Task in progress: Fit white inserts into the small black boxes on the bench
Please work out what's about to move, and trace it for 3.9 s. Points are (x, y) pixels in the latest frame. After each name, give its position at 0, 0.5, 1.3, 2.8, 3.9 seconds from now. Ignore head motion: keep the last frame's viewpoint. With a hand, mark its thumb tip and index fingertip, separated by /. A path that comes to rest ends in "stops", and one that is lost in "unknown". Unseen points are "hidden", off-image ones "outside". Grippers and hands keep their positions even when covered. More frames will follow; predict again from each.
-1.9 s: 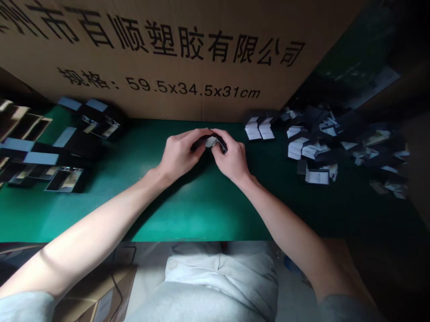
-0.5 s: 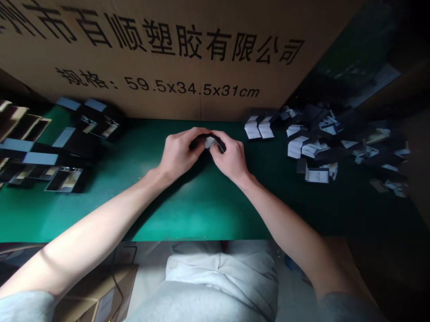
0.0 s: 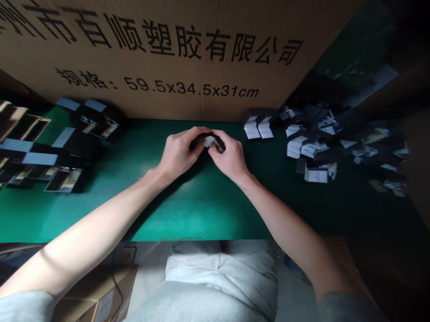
small black hinged box: (207, 142) (203, 139) (200, 143) stops
left hand: (201, 142)/(210, 133) (198, 140)/(204, 122) (201, 136)/(206, 118) (206, 136)/(201, 129) (208, 136)/(202, 129)
right hand: (212, 145)/(205, 133) (208, 144)/(204, 129) (206, 136)/(211, 153) stops

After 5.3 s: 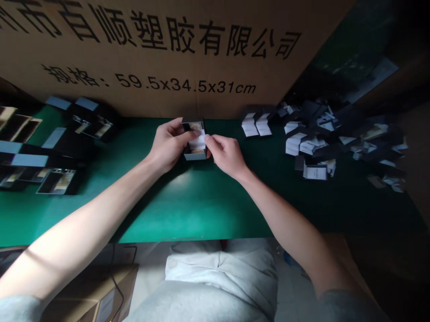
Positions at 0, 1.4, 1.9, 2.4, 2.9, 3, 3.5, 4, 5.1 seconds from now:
small black hinged box: (195, 141) (198, 140) (200, 140) (200, 145) (201, 150) (201, 150) (204, 140) stops
left hand: (204, 135)/(196, 130) (207, 141)/(200, 128) (202, 124)/(200, 127) (202, 123)/(201, 136) (210, 137)/(206, 145) (210, 137)/(208, 144) (203, 128)/(206, 134) (206, 129)/(208, 134) (201, 130)/(209, 136)
right hand: (203, 133)/(209, 155) (206, 131)/(213, 152) (212, 129)/(213, 140) (206, 142)/(203, 144) (198, 152)/(196, 149) (199, 152)/(196, 149) (202, 144)/(200, 139) (206, 140)/(203, 136) (205, 141)/(201, 137)

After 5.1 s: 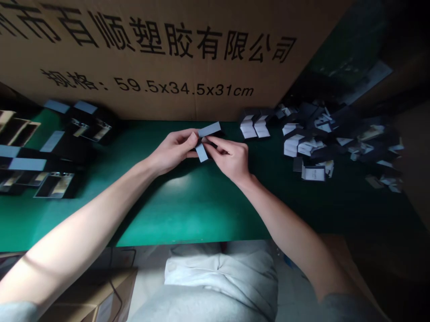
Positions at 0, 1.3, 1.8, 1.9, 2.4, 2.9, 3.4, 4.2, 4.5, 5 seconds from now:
small black hinged box: (206, 141) (202, 137) (196, 128) (196, 128) (194, 130) (196, 131) stops
white folded insert: (390, 183) (390, 183) (390, 183) (390, 183) (390, 183) (390, 183) (393, 179) (394, 180) (390, 182) (373, 178)
left hand: (200, 133)/(208, 138) (200, 125)/(204, 136) (189, 116)/(197, 128) (187, 116)/(197, 127) (188, 116)/(201, 126) (190, 117)/(202, 128) (190, 118)/(203, 128) (190, 118)/(203, 129) (187, 120)/(203, 129) (191, 119)/(202, 130)
right hand: (204, 143)/(200, 139) (207, 141)/(203, 137) (299, 136)/(293, 132) (350, 150)/(342, 145) (342, 178)/(349, 174) (340, 173)/(354, 168) (355, 180)/(367, 174) (380, 177)/(377, 178) (383, 182)/(394, 186) (408, 184)/(419, 183)

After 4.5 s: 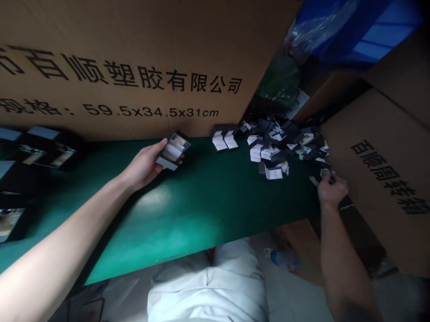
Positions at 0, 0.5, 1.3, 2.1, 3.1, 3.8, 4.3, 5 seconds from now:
white folded insert: (327, 174) (312, 173) (298, 193) (192, 150) (195, 160) (194, 157) (200, 152) (199, 153)
left hand: (163, 140)/(180, 147) (167, 139)/(179, 148) (167, 139)/(179, 146) (159, 134)/(170, 142) (163, 137)/(176, 145) (162, 137)/(174, 144) (158, 136)/(172, 141) (169, 145)/(174, 139)
right hand: (324, 175)/(330, 177) (331, 174)/(336, 172) (299, 190)/(304, 185) (193, 159)/(188, 153) (197, 162)/(196, 159) (193, 154)/(194, 158) (201, 160)/(200, 157) (199, 160)/(199, 156)

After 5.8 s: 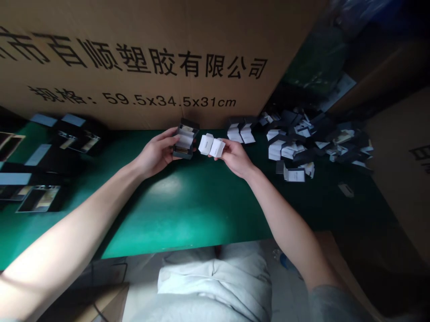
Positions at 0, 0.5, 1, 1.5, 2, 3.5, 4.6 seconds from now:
white folded insert: (212, 147) (214, 149) (214, 150) (206, 147) (209, 150) (219, 142) (200, 145)
right hand: (209, 153)/(209, 149) (212, 157)/(213, 152) (214, 159)/(215, 154) (208, 148)/(209, 152) (210, 156)/(208, 154) (221, 139)/(216, 130) (201, 152)/(205, 146)

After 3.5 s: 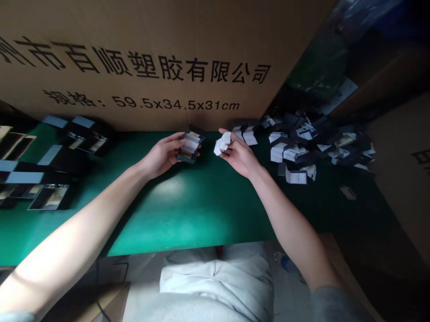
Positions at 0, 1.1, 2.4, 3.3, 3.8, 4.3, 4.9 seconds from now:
white folded insert: (222, 143) (204, 146) (198, 155) stops
left hand: (189, 142)/(194, 137) (193, 143)/(197, 138) (195, 157)/(200, 137) (195, 163)/(201, 136) (197, 168)/(202, 150) (200, 167)/(196, 145) (201, 168)/(195, 148)
right hand: (225, 141)/(220, 132) (206, 154)/(209, 147) (200, 161)/(193, 154) (198, 162)/(196, 154) (199, 161)/(198, 154) (198, 163)/(195, 152) (199, 161)/(199, 152)

